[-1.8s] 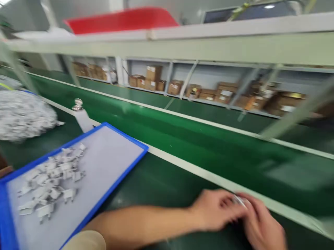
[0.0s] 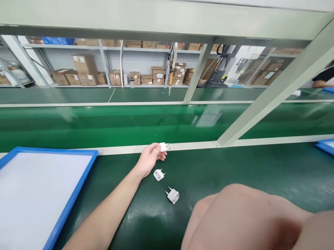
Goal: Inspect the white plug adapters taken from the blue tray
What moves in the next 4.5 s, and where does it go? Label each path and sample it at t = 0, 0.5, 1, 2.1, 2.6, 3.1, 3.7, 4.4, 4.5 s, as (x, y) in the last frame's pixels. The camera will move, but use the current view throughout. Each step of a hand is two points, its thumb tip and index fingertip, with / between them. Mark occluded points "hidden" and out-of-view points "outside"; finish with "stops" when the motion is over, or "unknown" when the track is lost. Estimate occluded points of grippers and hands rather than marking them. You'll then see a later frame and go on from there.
white two-pin plug adapter: (163, 147) (165, 148) (165, 146) (191, 155) (190, 158) (188, 161) (178, 146) (179, 154) (179, 153)
left hand: (163, 143)/(165, 149) (163, 142)/(165, 149) (165, 143)/(168, 149) (193, 150)/(192, 159) unknown

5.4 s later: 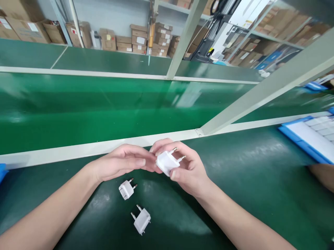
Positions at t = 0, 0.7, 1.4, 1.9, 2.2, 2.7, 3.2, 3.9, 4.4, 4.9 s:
white two-pin plug adapter: (168, 162) (159, 158) (154, 169) (154, 172) (161, 151) (157, 171) (145, 178) (168, 161) (164, 168) (164, 169)
white two-pin plug adapter: (126, 190) (126, 190) (126, 190) (126, 190) (126, 190) (126, 190) (128, 180) (162, 147) (164, 150) (161, 155)
left hand: (147, 161)/(158, 159) (150, 154)/(164, 152) (149, 174)/(160, 162) (148, 180)/(156, 169) (153, 151)/(156, 155) (140, 131)/(138, 144) (140, 130)/(139, 143) (160, 162)/(156, 138) (155, 155)/(155, 156) (154, 155)/(156, 155)
right hand: (171, 174)/(163, 156) (156, 164)/(155, 155) (163, 195)/(146, 156) (151, 201)/(142, 163) (159, 151)/(156, 149) (138, 170)/(143, 166) (125, 190)/(126, 171) (164, 140)/(163, 157) (169, 150)/(155, 168) (166, 151)/(157, 166)

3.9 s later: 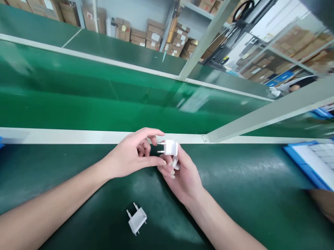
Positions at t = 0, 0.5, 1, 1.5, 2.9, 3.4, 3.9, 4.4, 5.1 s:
white two-pin plug adapter: (175, 163) (169, 170) (169, 170) (169, 174) (182, 157) (168, 169) (170, 168) (173, 167) hidden
white two-pin plug adapter: (170, 147) (171, 151) (167, 155) (169, 162) (178, 147) (173, 153) (175, 155) (176, 152) (175, 155)
white two-pin plug adapter: (137, 221) (137, 221) (137, 221) (137, 221) (161, 159) (157, 148) (160, 150) (165, 148) (164, 148)
left hand: (167, 162)/(164, 137) (163, 154)/(161, 155) (161, 155)/(163, 155) (161, 152)/(162, 154) (166, 171)/(164, 158) (161, 152)/(148, 155) (164, 158)/(153, 160) (160, 134)/(150, 152) (161, 141)/(147, 152)
right hand: (175, 140)/(169, 158) (179, 152)/(159, 168) (175, 152)/(161, 166) (172, 158)/(157, 155) (181, 137)/(180, 143) (158, 149)/(163, 143) (159, 151)/(160, 141) (166, 146)/(167, 149) (159, 152)/(167, 142)

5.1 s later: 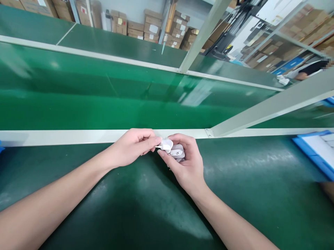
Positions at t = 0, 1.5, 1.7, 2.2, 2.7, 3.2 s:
white two-pin plug adapter: (166, 145) (161, 142) (159, 141) (158, 145) (163, 139) (170, 151)
left hand: (163, 138)/(148, 150) (163, 137)/(159, 147) (161, 133)/(156, 145) (163, 137)/(152, 149) (166, 139)/(162, 137) (169, 159)/(175, 144)
right hand: (161, 150)/(169, 139) (160, 150)/(165, 133) (162, 148)/(164, 133) (169, 141)/(165, 140) (169, 138)/(164, 138) (179, 130)/(161, 143)

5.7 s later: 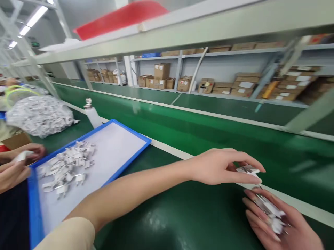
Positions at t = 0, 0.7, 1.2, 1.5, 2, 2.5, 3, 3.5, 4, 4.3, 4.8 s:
white two-pin plug adapter: hidden (256, 209) (266, 211) (266, 214) (267, 213) (265, 214) (271, 215) (268, 213) (270, 214) stops
white two-pin plug adapter: (248, 172) (241, 196) (248, 202) (249, 205) (241, 189) (247, 199) (250, 199) (249, 198) (257, 205) (252, 203) (255, 207)
left hand: (252, 176)/(262, 171) (244, 189)/(240, 198) (244, 195)/(248, 201) (244, 198)/(247, 204) (236, 184)/(239, 190) (243, 196)/(249, 197) (246, 203)/(248, 194) (241, 203)/(254, 190) (248, 214)/(263, 195) (252, 213)/(254, 193) (252, 217)/(261, 193)

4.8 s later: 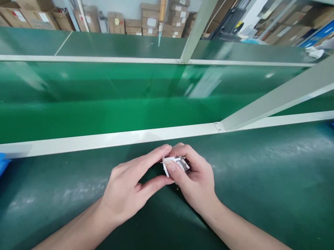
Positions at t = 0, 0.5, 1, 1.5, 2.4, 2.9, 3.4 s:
white two-pin plug adapter: hidden (183, 175) (188, 166) (189, 169) (191, 173) (189, 175) (185, 167)
white two-pin plug adapter: (183, 165) (176, 162) (181, 150) (183, 153) (188, 156) (186, 157) (180, 147)
white two-pin plug adapter: (170, 165) (157, 148) (155, 149) (151, 147) (158, 154) (157, 151) (154, 149)
left hand: (169, 177)/(171, 148) (158, 154)/(155, 137) (159, 160)/(152, 136) (147, 146)/(149, 140) (160, 163)/(154, 147) (162, 162)/(148, 137) (150, 147)/(153, 143)
right hand: (164, 159)/(168, 164) (176, 145)/(171, 154) (184, 136)/(175, 140) (191, 136)/(177, 142) (189, 140)/(182, 148) (185, 142)/(178, 148) (188, 134)/(177, 136)

